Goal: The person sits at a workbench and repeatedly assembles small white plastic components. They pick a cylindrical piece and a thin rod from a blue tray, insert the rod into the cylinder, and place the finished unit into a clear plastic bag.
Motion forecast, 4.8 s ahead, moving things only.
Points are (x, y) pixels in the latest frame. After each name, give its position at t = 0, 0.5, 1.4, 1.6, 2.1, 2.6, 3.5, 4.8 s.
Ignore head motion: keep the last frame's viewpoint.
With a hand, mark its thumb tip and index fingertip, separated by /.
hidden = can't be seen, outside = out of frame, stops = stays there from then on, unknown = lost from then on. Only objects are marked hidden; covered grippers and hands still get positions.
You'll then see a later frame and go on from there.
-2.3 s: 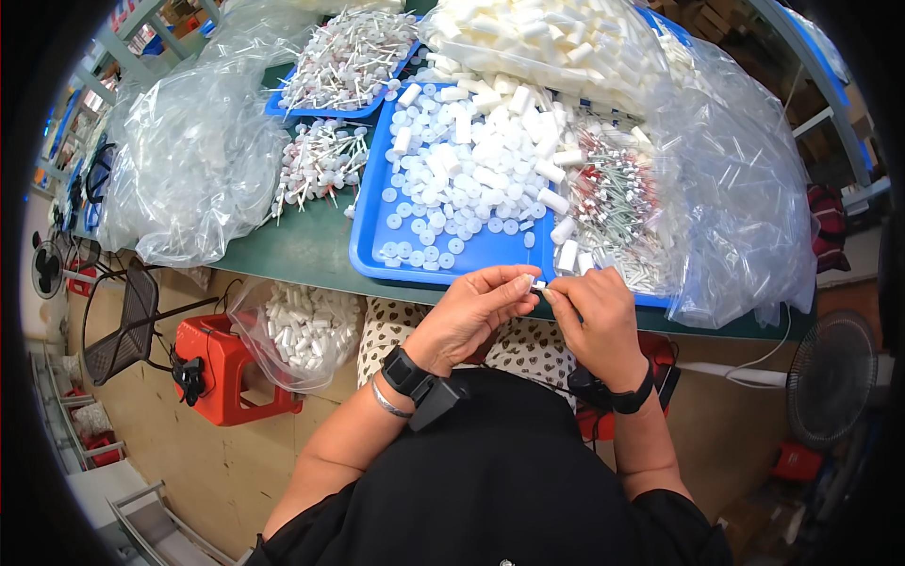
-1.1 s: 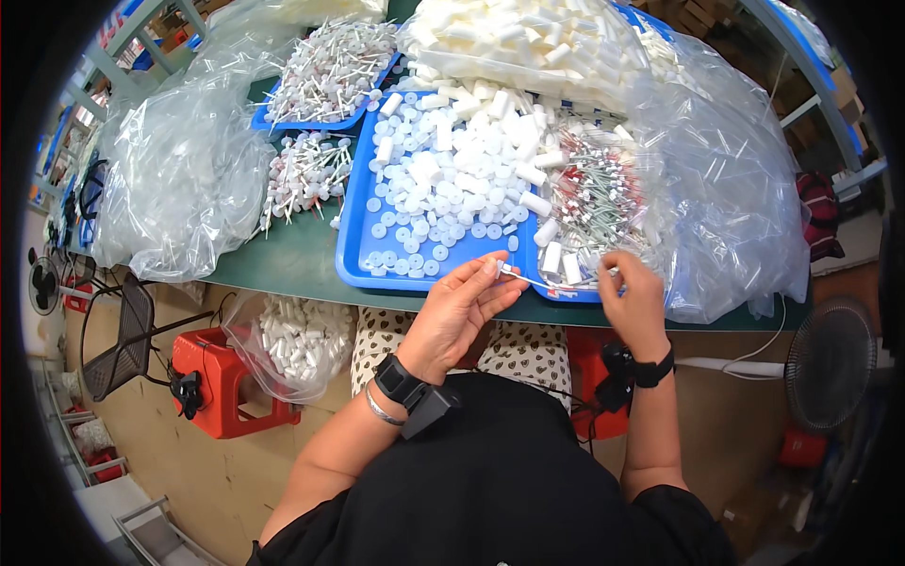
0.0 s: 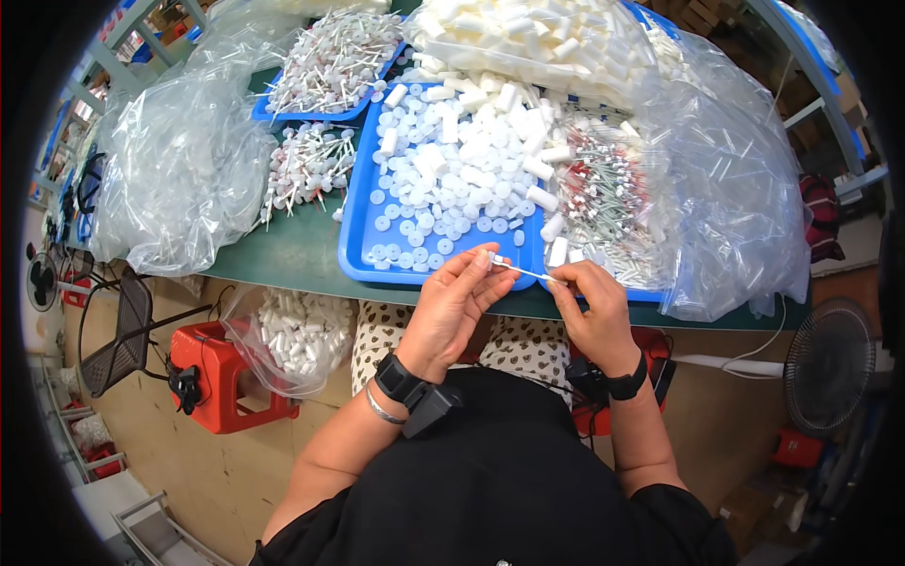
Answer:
translucent plastic disc: hidden hidden hidden hidden hidden (523, 271) (525, 277) (505, 260)
thin white rod: hidden hidden hidden hidden (633, 243) (585, 257) (535, 284) (530, 277)
left hand: (478, 253)/(496, 247) (493, 262)/(509, 255) (436, 221)/(433, 198) (480, 244)/(483, 227) (493, 234)/(488, 225) (508, 265)/(526, 258) (517, 276)/(530, 272) (492, 253)/(504, 256)
right hand: (554, 284)/(561, 280) (545, 283)/(549, 281) (629, 262)/(632, 258) (635, 257)/(636, 254) (629, 249)/(623, 240) (578, 263)/(574, 252) (543, 300)/(543, 291) (614, 267)/(617, 264)

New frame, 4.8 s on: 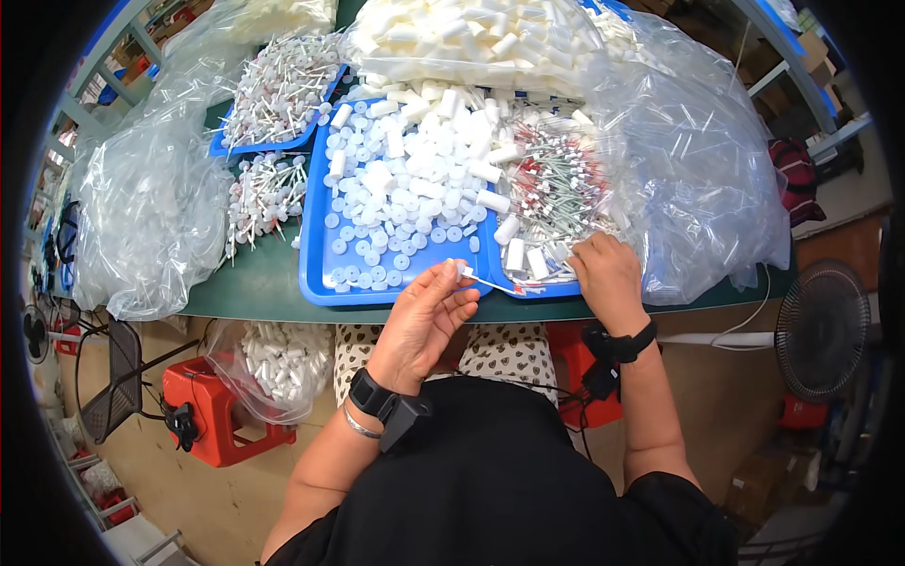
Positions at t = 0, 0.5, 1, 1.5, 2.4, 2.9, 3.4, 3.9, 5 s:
translucent plastic disc: (461, 269) (469, 263) (489, 275) (324, 186) hidden hidden hidden hidden hidden
thin white rod: (488, 283) (502, 274) (509, 281) (340, 190) hidden hidden hidden hidden hidden
thin white rod: hidden hidden hidden hidden hidden (520, 285) (518, 283) (507, 293) (494, 290)
left hand: (445, 264)/(460, 265) (457, 261)/(475, 259) (477, 274)/(492, 265) (325, 197)/(341, 199) (411, 237)/(409, 228) (465, 272)/(483, 264) (464, 273)/(481, 269) (483, 289)/(502, 284) (452, 265)/(475, 276)
right hand: (579, 261)/(582, 257) (549, 284)/(554, 276) (529, 290)/(530, 284) (543, 272)/(537, 250) (556, 222)/(559, 221) (538, 292)/(542, 289) (535, 291)/(537, 286) (519, 291)/(512, 309) (581, 257)/(583, 261)

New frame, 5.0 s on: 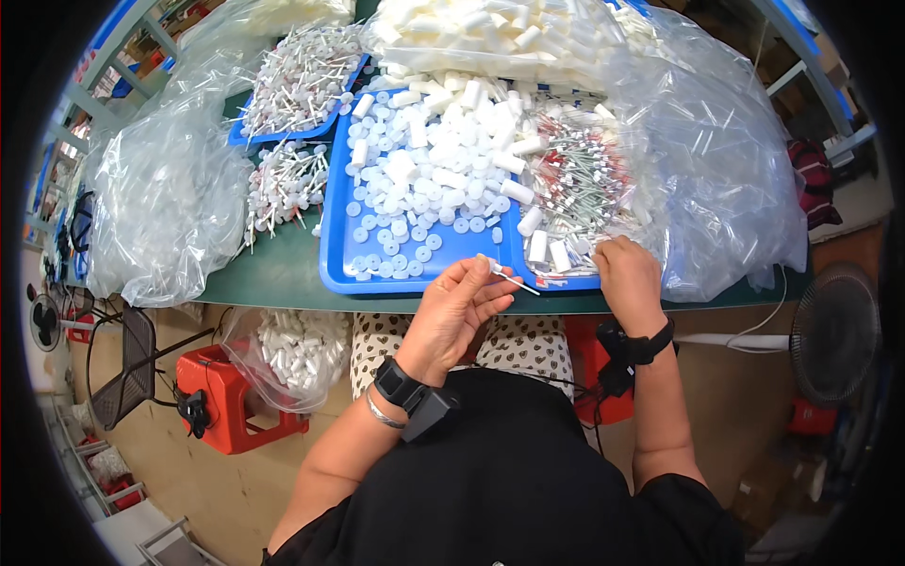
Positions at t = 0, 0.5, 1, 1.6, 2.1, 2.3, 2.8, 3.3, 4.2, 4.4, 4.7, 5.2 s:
translucent plastic disc: (492, 265) (478, 260) (475, 258) (462, 247) hidden hidden hidden hidden hidden hidden hidden hidden
thin white rod: (516, 282) (508, 273) (507, 269) (488, 258) hidden hidden hidden hidden hidden hidden hidden hidden
translucent plastic disc: hidden hidden hidden hidden hidden hidden (481, 262) (487, 265) (504, 283) (508, 282) (511, 278) (483, 264)
thin white rod: hidden hidden hidden hidden hidden hidden (522, 267) (525, 278) (519, 284) (518, 284) (520, 283) (505, 288)
left hand: (475, 255)/(497, 267) (469, 253)/(489, 264) (463, 252)/(481, 259) (456, 251)/(464, 245) (435, 247)/(431, 222) (439, 253)/(442, 236) (463, 245)/(491, 254) (468, 257)/(491, 251) (493, 277)/(508, 270) (496, 278)/(514, 274) (500, 278)/(518, 273) (467, 256)/(490, 261)
right hand: (602, 251)/(605, 255) (586, 260)/(588, 256) (542, 289)/(546, 278) (527, 263)/(521, 272) (549, 211)/(549, 207) (564, 209)/(565, 203) (532, 282)/(541, 273) (536, 286)/(544, 285) (536, 291)/(544, 290) (527, 290)/(532, 291) (529, 284)/(530, 283) (597, 256)/(602, 256)

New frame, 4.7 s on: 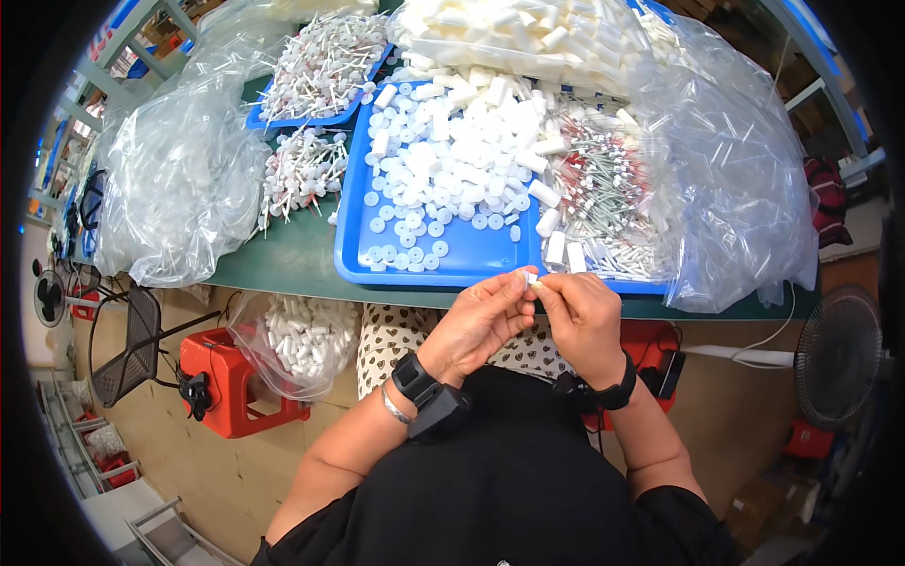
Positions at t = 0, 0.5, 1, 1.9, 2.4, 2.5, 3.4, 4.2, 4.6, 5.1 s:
translucent plastic disc: (527, 277) (500, 262) (497, 254) (517, 272) hidden hidden hidden hidden hidden hidden
thin white rod: (536, 283) (520, 287) (523, 265) (529, 278) hidden hidden hidden hidden hidden hidden
translucent plastic disc: hidden hidden hidden hidden hidden hidden (500, 234) (510, 266) (514, 273) (513, 273)
thin white rod: hidden hidden hidden hidden hidden hidden (571, 259) (546, 279) (551, 278) (542, 289)
left hand: (516, 277)/(534, 273) (484, 253)/(507, 259) (488, 249)/(506, 246) (513, 272)/(525, 263) (368, 175)/(348, 152) (446, 227)/(441, 202) (501, 242)/(502, 228) (497, 261)/(512, 252) (504, 267)/(520, 263) (504, 268)/(517, 261)
right hand: (545, 285)/(546, 283) (612, 260)/(617, 261) (610, 258)/(612, 254) (541, 277)/(525, 282) (594, 224)/(596, 219) (588, 223)/(592, 218) (578, 270)/(583, 261) (563, 288)/(568, 281) (565, 286)/(569, 275) (555, 298)/(559, 290)

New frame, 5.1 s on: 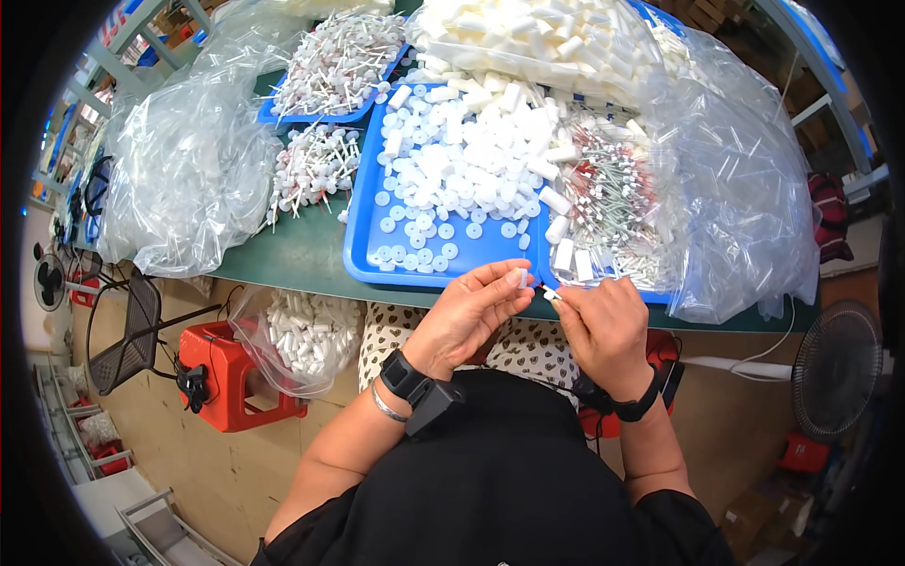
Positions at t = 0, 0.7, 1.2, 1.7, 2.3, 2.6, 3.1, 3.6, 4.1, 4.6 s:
translucent plastic disc: (522, 277) (532, 285) (535, 289) (518, 269) (510, 261) (518, 269) (409, 178) hidden hidden hidden
thin white rod: (550, 294) (543, 293) (542, 295) (539, 292) (540, 277) (538, 279) (426, 189) hidden hidden hidden
left hand: (513, 272)/(525, 266) (521, 280)/(537, 274) (526, 291)/(542, 292) (503, 262)/(519, 268) (501, 258)/(515, 257) (507, 265)/(520, 265) (407, 189)/(417, 194) (453, 242)/(452, 220) (464, 254)/(460, 245) (499, 255)/(521, 260)
right hand: (562, 303)/(567, 296) (553, 302)/(560, 300) (547, 301)/(547, 304) (635, 273)/(636, 275) (572, 293)/(577, 286) (559, 291)/(560, 286) (568, 273)/(560, 259) (623, 244)/(621, 234) (603, 234)/(605, 226) (578, 280)/(584, 276)

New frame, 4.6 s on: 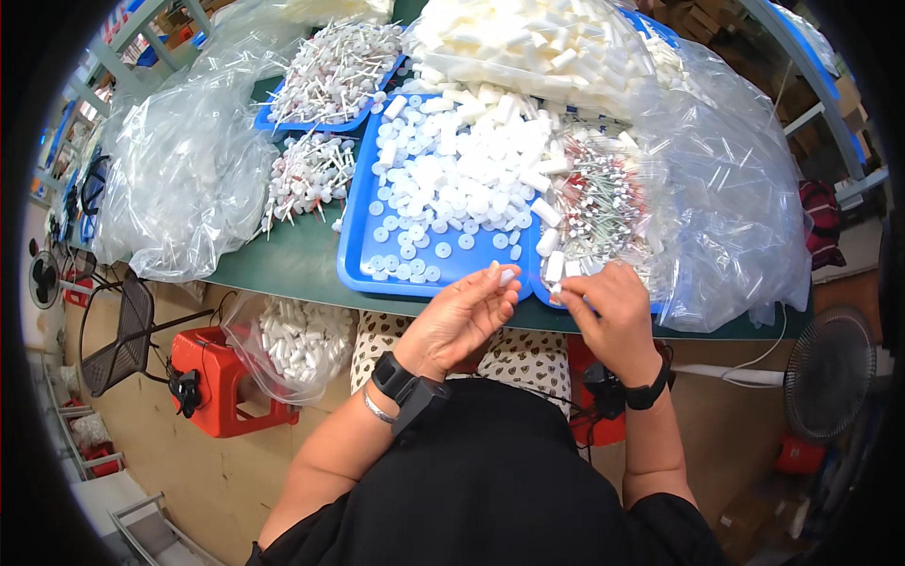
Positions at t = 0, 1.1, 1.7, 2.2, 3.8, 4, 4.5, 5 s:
translucent plastic disc: (506, 276) (513, 284) (515, 286) (528, 297) (503, 275) (502, 276) (521, 288) hidden
thin white rod: (556, 289) (544, 295) (542, 303) (538, 300) (531, 287) (530, 287) (534, 293) hidden
left hand: (491, 266)/(513, 271) (507, 279)/(522, 281) (509, 280)/(523, 283) (517, 292)/(533, 297) (494, 274)/(510, 266) (493, 274)/(510, 269) (514, 290)/(530, 281) (304, 168)/(296, 161)
right hand: (568, 290)/(575, 286) (557, 303)/(564, 299) (553, 309)/(562, 311) (543, 313)/(552, 315) (566, 305)/(569, 300) (564, 306)/(569, 299) (549, 290)/(540, 306) (583, 240)/(589, 241)

